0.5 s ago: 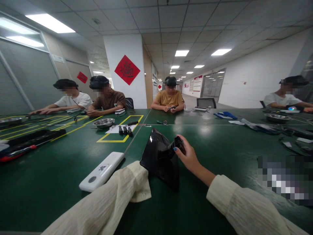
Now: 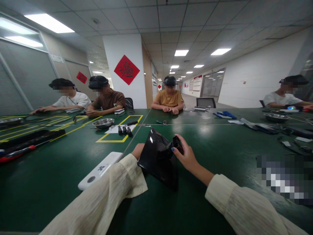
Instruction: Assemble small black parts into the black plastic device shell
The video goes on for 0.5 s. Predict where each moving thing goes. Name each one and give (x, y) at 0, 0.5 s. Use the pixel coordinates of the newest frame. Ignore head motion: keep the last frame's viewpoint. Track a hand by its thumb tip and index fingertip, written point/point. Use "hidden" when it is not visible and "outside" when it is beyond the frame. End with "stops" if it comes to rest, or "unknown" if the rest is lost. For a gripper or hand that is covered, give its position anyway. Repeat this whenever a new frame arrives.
glossy black plastic shell: (158, 160) (155, 168)
black plastic mounting bracket: (174, 146) (165, 148)
right hand: (172, 148)/(175, 136) (168, 155)/(170, 140)

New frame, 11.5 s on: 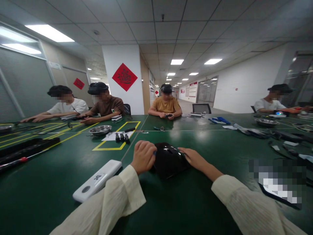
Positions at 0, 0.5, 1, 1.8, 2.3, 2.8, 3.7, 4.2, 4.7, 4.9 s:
glossy black plastic shell: (170, 160) (166, 160) (168, 160) (167, 157) (166, 158) (161, 155) (162, 154) (163, 154) stops
left hand: (153, 154)/(156, 152) (142, 150)/(144, 153) (148, 152)/(148, 154) (151, 150)/(149, 147) (152, 150)/(147, 146) unknown
right hand: (185, 156)/(177, 150) (184, 158)/(177, 152) (184, 158)/(177, 151) (184, 158)/(177, 147) (184, 159)/(175, 149) (183, 158)/(174, 148) (184, 158)/(175, 149) (183, 158)/(175, 150) (182, 154)/(181, 141) (182, 154)/(181, 141)

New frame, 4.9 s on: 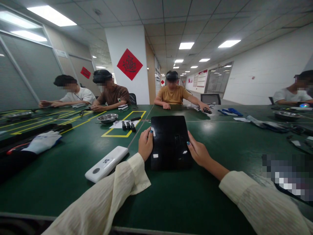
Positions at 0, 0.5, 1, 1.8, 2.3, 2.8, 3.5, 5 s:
black plastic mounting bracket: hidden hidden hidden hidden hidden (134, 128) (146, 131) (150, 135)
left hand: (151, 132)/(153, 127) (150, 132)/(153, 126) (148, 133)/(151, 125) (155, 150)/(157, 145) unknown
right hand: (188, 144)/(187, 131) (188, 145)/(189, 130) (189, 145)/(190, 130) (182, 150)/(190, 130) (181, 155)/(189, 130) (182, 150)/(188, 131) stops

